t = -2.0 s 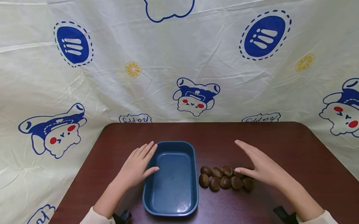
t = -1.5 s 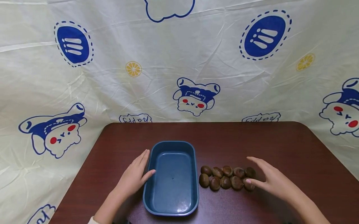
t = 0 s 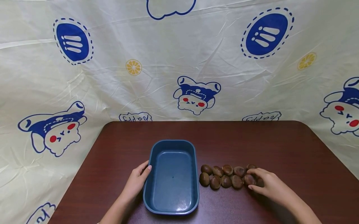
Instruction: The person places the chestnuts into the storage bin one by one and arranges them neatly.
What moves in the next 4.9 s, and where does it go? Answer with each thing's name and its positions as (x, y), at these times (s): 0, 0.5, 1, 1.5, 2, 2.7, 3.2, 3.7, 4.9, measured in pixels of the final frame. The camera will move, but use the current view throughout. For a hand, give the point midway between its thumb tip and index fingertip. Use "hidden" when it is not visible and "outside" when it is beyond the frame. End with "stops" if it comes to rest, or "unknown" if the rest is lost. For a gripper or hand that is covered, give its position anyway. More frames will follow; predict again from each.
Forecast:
brown chestnut: (250, 180) (239, 167) (210, 162) (184, 176) (167, 188) (161, 196) (160, 199) stops
right hand: (251, 178) (241, 166) (213, 162) (187, 176) (171, 187) (165, 195) (164, 198) (162, 194) (184, 172)

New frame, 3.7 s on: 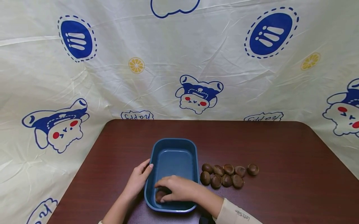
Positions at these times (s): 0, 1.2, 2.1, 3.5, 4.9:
brown chestnut: (238, 181) (238, 181) hidden (238, 181) (204, 166)
right hand: (164, 192) (185, 170) (222, 166) (240, 179) (206, 165)

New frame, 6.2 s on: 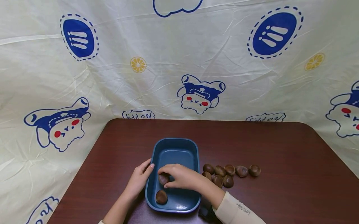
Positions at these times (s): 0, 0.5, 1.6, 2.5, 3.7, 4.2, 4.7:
right hand: (167, 178) (166, 183) (168, 174) (198, 163) (230, 176) (230, 181) (231, 179)

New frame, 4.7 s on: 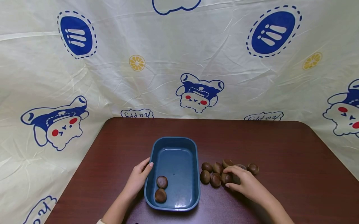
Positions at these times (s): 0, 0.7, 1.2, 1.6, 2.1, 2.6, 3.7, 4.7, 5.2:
brown chestnut: (227, 178) (211, 163) (191, 161) (177, 164) (163, 169) (163, 171) (163, 174) stops
right hand: (230, 177) (214, 163) (194, 161) (180, 165) (167, 170) (167, 170) (167, 163) (209, 165) (215, 176)

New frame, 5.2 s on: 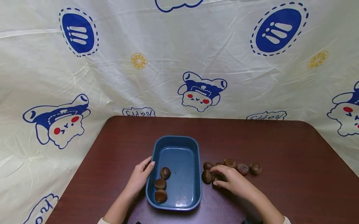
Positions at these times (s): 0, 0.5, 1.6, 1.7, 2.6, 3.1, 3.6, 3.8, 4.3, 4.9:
brown chestnut: (217, 179) (219, 180) (214, 166) (211, 164) (176, 160) (168, 161) (166, 164) (165, 164) (167, 161) (167, 161)
right hand: (217, 176) (220, 179) (217, 165) (214, 162) (181, 158) (174, 159) (173, 160) (173, 160) (176, 152) (194, 149)

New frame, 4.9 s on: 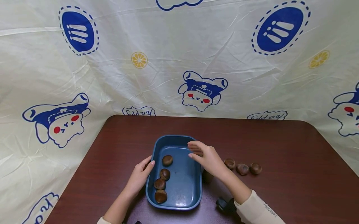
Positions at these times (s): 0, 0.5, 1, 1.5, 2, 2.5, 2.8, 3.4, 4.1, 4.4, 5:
brown chestnut: (207, 177) (207, 177) (207, 177) (207, 177) (208, 174) (207, 164) (203, 159) (184, 151) (169, 151) (167, 153) (168, 155)
right hand: (194, 149) (212, 161) (213, 171) (211, 175) (212, 171) (211, 163) (206, 158) (188, 151) (173, 150) (171, 152) (171, 153)

